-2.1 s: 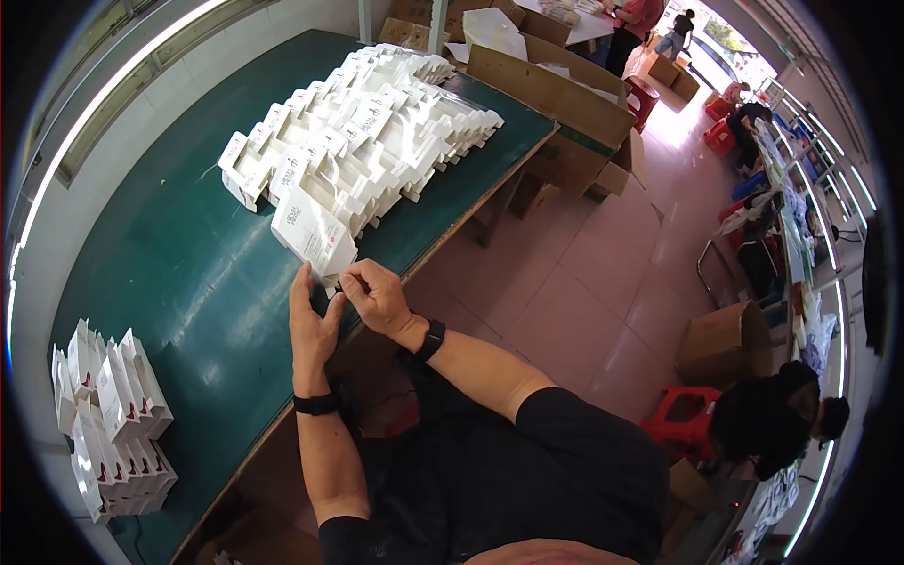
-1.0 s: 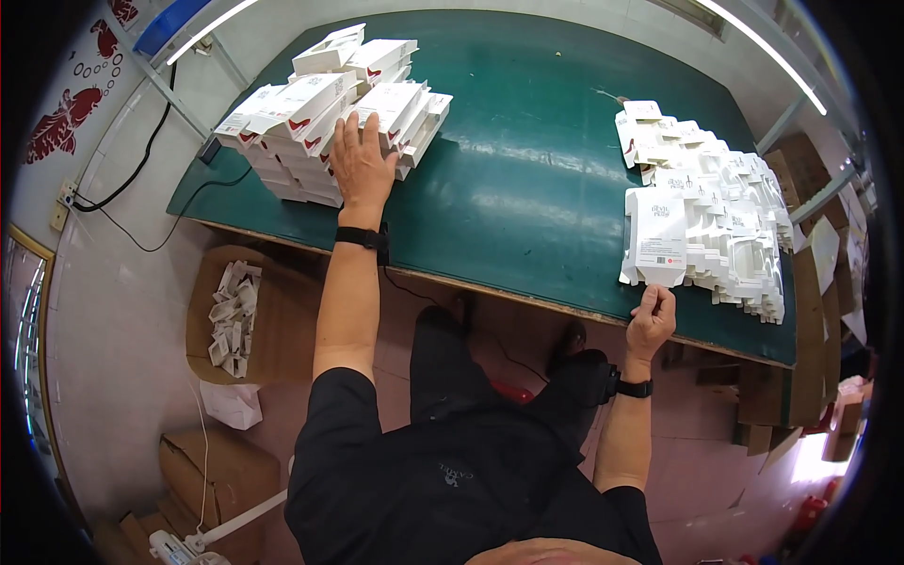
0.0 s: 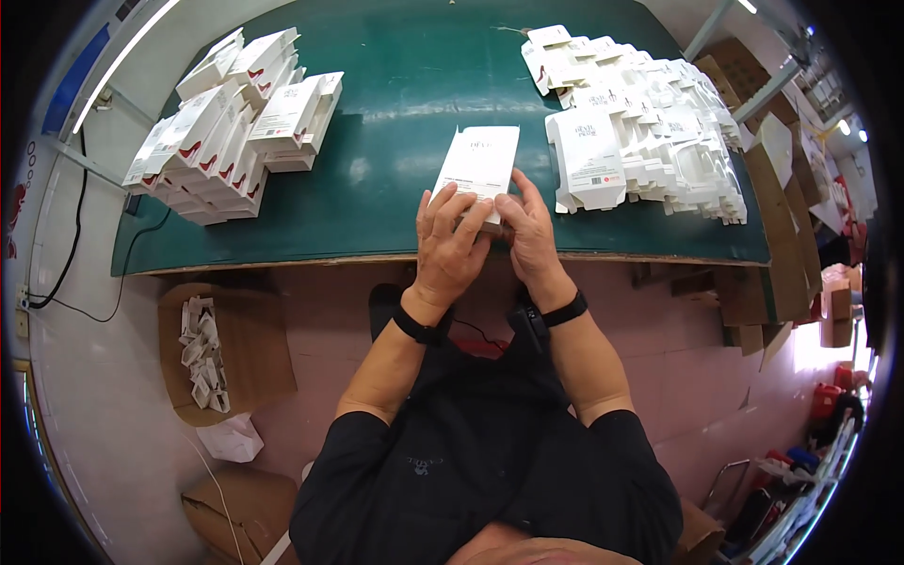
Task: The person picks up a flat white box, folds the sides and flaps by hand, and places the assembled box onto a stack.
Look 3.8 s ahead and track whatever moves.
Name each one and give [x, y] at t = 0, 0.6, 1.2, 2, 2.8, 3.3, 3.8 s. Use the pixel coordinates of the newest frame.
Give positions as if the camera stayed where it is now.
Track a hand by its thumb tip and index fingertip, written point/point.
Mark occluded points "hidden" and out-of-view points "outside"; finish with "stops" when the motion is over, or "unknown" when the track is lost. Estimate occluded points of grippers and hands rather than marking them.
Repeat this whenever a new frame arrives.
white printed carton: [477, 169] [463, 172] [462, 171] [456, 172] [451, 171] [454, 176] [459, 178]
left hand: [481, 231]/[488, 204] [436, 177]/[450, 170] [435, 180]/[449, 169] unknown
right hand: [505, 194]/[503, 174] [486, 209]/[496, 172] [483, 207]/[499, 166] [496, 203]/[508, 174] [493, 203]/[503, 178] [495, 213]/[497, 193] [511, 207]/[511, 202]

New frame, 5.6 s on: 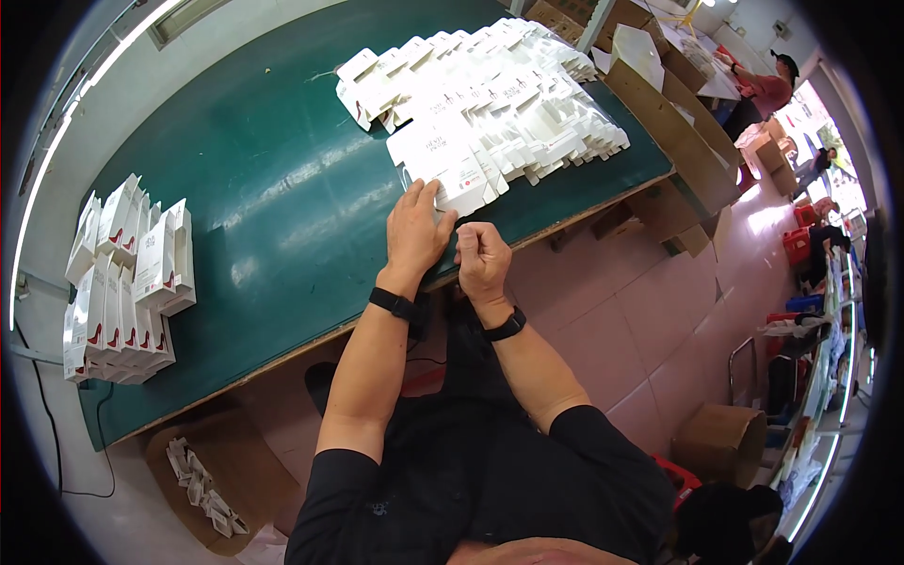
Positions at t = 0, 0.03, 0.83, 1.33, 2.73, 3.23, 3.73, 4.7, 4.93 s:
white printed carton: [442, 162] [443, 162] [457, 159] [461, 157] [488, 147] [496, 146] [491, 145] [467, 150] [464, 152]
left hand: [451, 213]/[433, 182] [453, 213]/[434, 181] [466, 215]/[446, 182] [469, 220]/[451, 184] [499, 211]/[486, 173] [501, 209]/[491, 171] [496, 206]/[483, 165] [481, 209]/[464, 164] [478, 210]/[461, 166]
right hand: [462, 227]/[461, 234] [462, 227]/[460, 234] [522, 189]/[518, 196] [560, 156]/[573, 138] [562, 162]/[586, 151] [560, 160]/[582, 151] [564, 158]/[583, 152] [568, 156]/[583, 153] [573, 168]/[579, 162]

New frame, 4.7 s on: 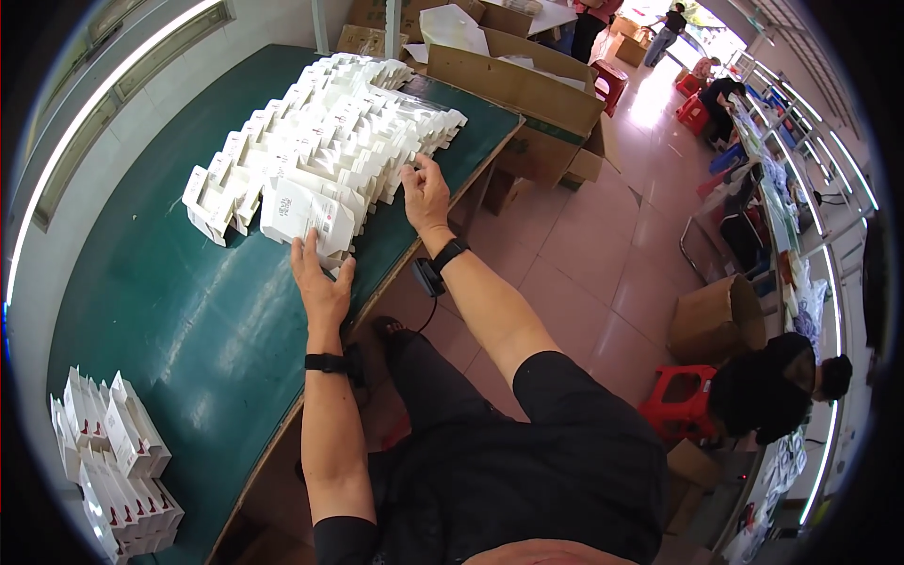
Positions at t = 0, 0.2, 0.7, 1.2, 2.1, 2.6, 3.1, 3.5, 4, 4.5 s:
left hand: [347, 263]/[311, 232] [345, 265]/[310, 235] [345, 268]/[310, 240] [327, 290]/[295, 265] [375, 417]/[351, 399] [381, 416]/[374, 403] [349, 438]/[350, 442] [292, 462]/[293, 462] [345, 502]/[349, 507] [348, 464]/[331, 465]
right hand: [403, 170]/[419, 158] [411, 179]/[417, 169] [364, 261]/[361, 249] [325, 294]/[324, 281] [221, 406]/[211, 391] [190, 447]/[176, 425] [225, 349]/[210, 343] [243, 327]/[229, 327] [265, 292]/[253, 291] [270, 329]/[263, 330]

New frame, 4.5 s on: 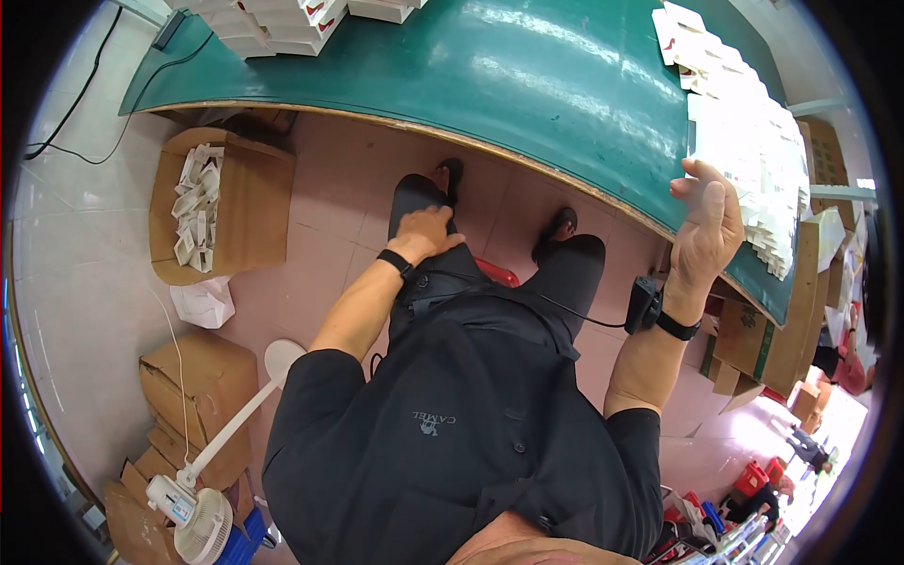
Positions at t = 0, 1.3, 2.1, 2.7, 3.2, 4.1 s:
white printed carton: outside outside outside [613, 90] [568, 75] [581, 77]
left hand: [455, 234]/[442, 213] [408, 33]/outside outside [582, 159]/[568, 86] [540, 76]/[549, 77] [550, 83]/[565, 82]
right hand: [720, 185]/[696, 164] [647, 163]/[637, 156] [629, 169]/[623, 164] [610, 110]/[612, 94] [586, 125]/[588, 103] [581, 125]/[580, 113]

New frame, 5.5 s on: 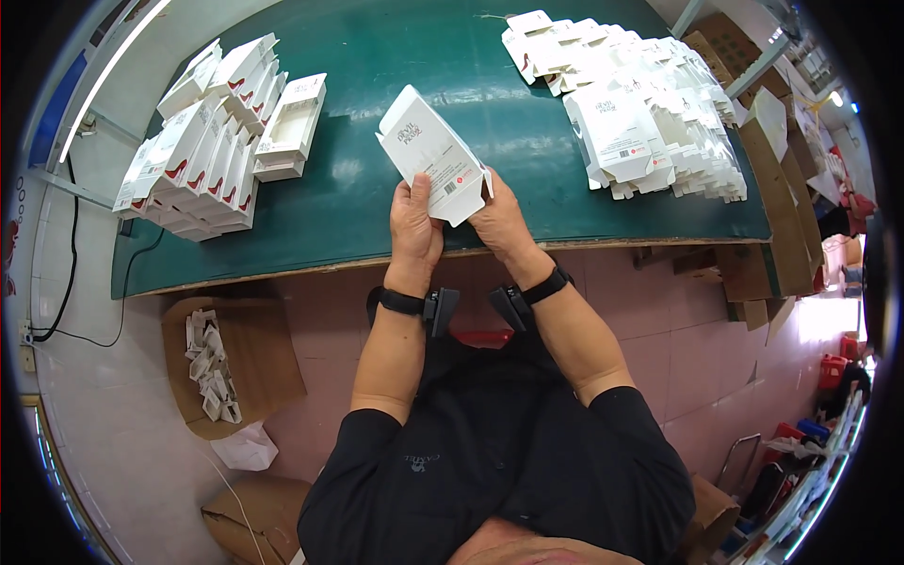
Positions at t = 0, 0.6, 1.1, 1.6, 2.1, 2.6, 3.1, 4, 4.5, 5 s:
white printed carton: [434, 155] [425, 159] [427, 165] [484, 147] [481, 157] [575, 140] [629, 132] [654, 134] [656, 134] [668, 132]
left hand: [417, 175]/[425, 168] [414, 179]/[420, 172] [413, 181]/[418, 171] [412, 183]/[422, 174] [439, 187]/[436, 165] [504, 169]/[481, 142] [577, 185]/[568, 145] [606, 181]/[599, 142] [619, 183]/[612, 147] [626, 181]/[622, 145]
right hand: [447, 193]/[457, 164] [455, 198]/[450, 185] [483, 207]/[469, 194] [498, 190]/[491, 180] [505, 213]/[488, 191] [579, 189]/[586, 168] [608, 193]/[618, 179] [608, 198]/[611, 192] [615, 200]/[620, 193] [616, 199]/[620, 192]

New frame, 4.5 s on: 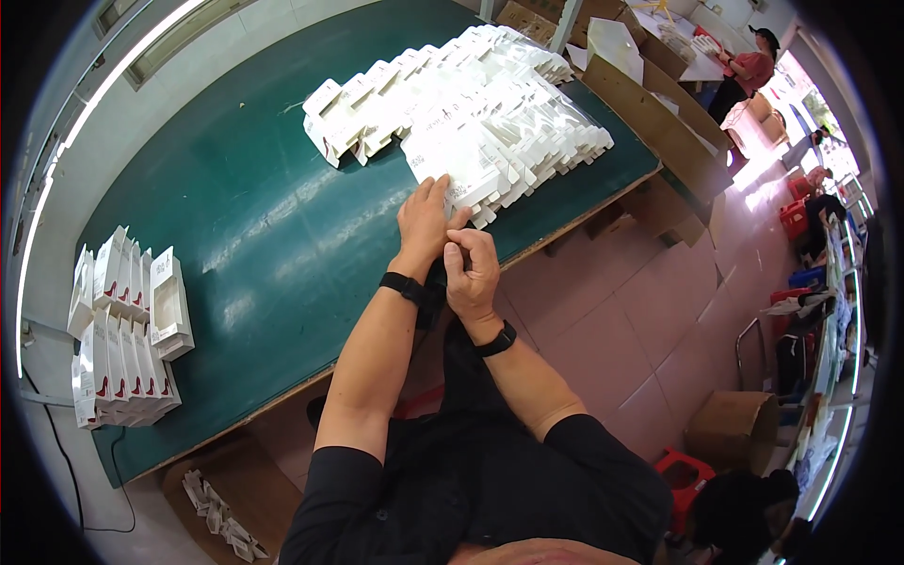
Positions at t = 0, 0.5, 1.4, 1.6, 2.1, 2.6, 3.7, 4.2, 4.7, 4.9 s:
white printed carton: [452, 162] [463, 152] [390, 194] [336, 248] stops
white printed carton: [168, 299] [168, 299] [168, 299] [168, 299] [167, 292] [170, 289] [293, 282] [294, 279] [290, 283] [289, 286]
left hand: [465, 212]/[444, 180] [471, 207]/[452, 173] [438, 219]/[417, 184] [335, 238]/[305, 209] [194, 305]/[158, 305] [199, 315]/[161, 314] [279, 301]/[296, 282] [283, 302]/[298, 281] [277, 303]/[294, 280] [273, 304]/[294, 280]
right hand: [452, 245]/[453, 235] [453, 243]/[454, 233] [451, 238]/[449, 234] [452, 238]/[449, 234] [437, 241]/[439, 243] [422, 250]/[427, 253] [324, 324]/[319, 286] [334, 313]/[328, 298] [327, 318]/[326, 300] [323, 325]/[324, 305]

